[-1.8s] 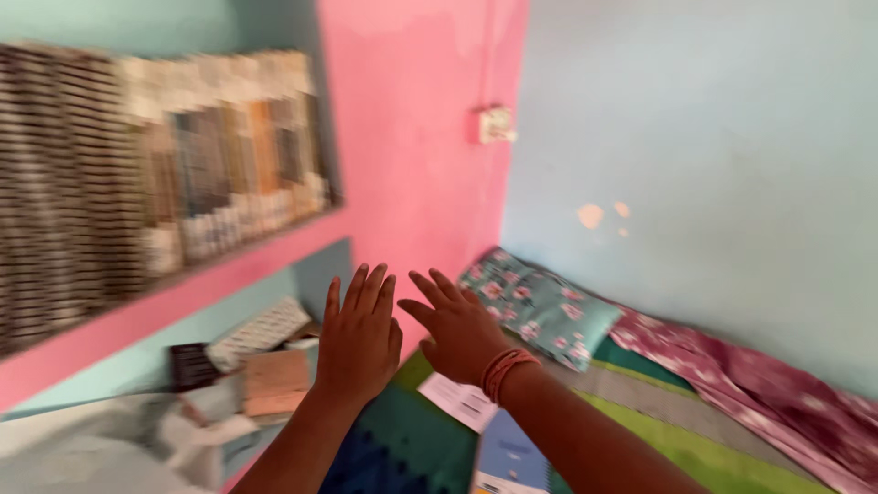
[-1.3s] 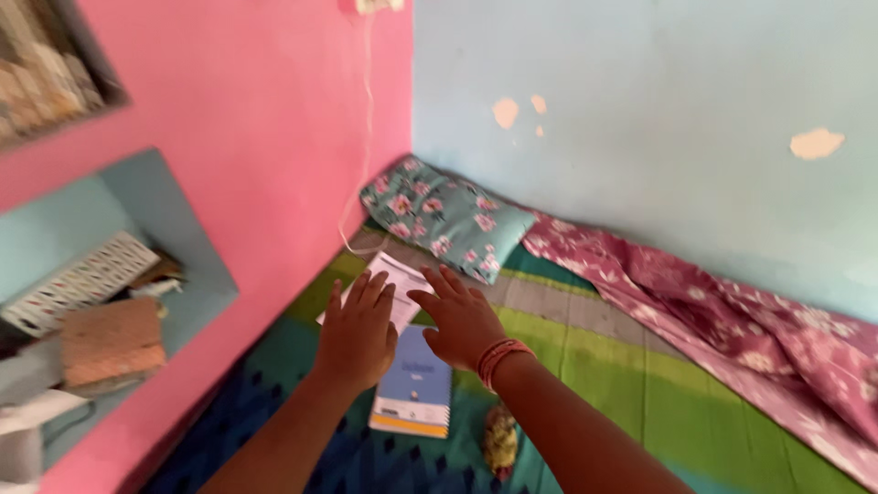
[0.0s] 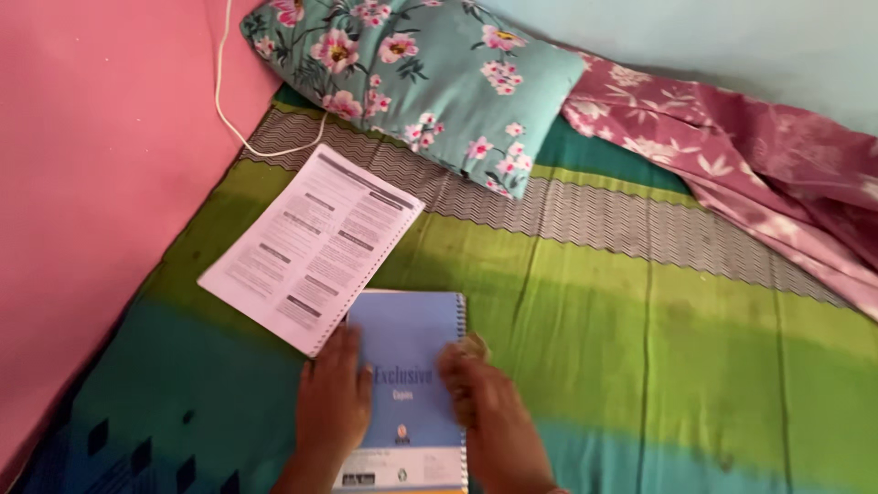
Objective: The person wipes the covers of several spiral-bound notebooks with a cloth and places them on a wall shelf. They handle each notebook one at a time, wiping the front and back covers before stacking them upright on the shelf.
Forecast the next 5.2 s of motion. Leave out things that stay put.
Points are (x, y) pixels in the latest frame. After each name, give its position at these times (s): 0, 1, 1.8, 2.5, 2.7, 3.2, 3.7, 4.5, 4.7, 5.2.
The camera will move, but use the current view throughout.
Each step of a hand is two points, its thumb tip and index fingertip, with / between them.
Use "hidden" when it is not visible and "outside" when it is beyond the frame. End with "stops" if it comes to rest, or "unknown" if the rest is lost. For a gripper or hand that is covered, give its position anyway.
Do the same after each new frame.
blue spiral notebook: (405, 395) (405, 395) (405, 395) (405, 395) (405, 395) (401, 392) (443, 350) (468, 375) stops
crumpled brownish cloth: (466, 370) (419, 283) (353, 338) (389, 414) (365, 444) (453, 415) (441, 413) (373, 359) (384, 352) (444, 336)
left hand: (368, 369)/(356, 326) (344, 364)/(337, 326) (336, 365)/(337, 329) (337, 364)/(338, 336) (337, 363)/(339, 336) (337, 364)/(340, 338) (336, 358)/(334, 333) (380, 382)/(372, 330) stops
right hand: (478, 414)/(467, 366) (418, 311)/(423, 270) (355, 377)/(353, 331) (382, 454)/(388, 400) (362, 493)/(354, 435) (448, 432)/(477, 382) (460, 397)/(469, 360) (381, 379)/(387, 330) (401, 342)/(399, 300) (449, 354)/(440, 312)

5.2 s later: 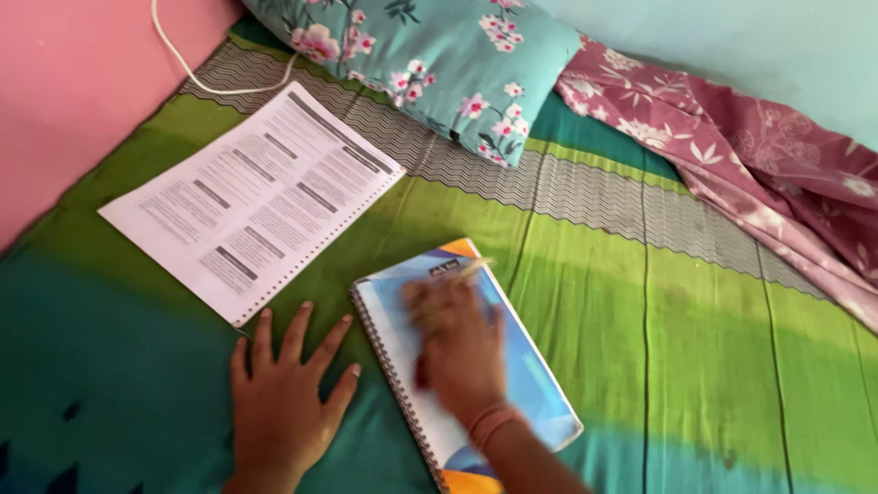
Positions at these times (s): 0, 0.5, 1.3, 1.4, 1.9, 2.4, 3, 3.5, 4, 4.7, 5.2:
blue spiral notebook: (464, 364) (464, 364) (478, 344) (477, 329) hidden hidden hidden hidden hidden hidden hidden
crumpled brownish cloth: (442, 309) (554, 377) (565, 420) (565, 420) hidden hidden hidden hidden hidden hidden hidden
left hand: (355, 370)/(346, 310) (353, 367)/(345, 316) (445, 369)/(397, 302) (420, 367)/(382, 295) unknown
right hand: (432, 342)/(423, 293) (518, 393)/(531, 334) (542, 390)/(558, 339) (521, 351)/(539, 310) unknown

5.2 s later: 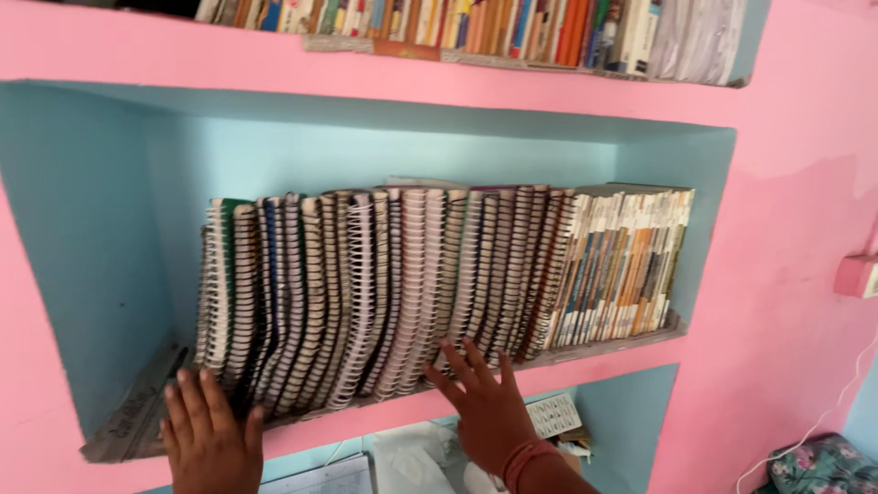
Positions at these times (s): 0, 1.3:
left hand: (258, 406)/(203, 371) outside/(488, 493)
right hand: (464, 416)/(428, 364) outside/(550, 462)

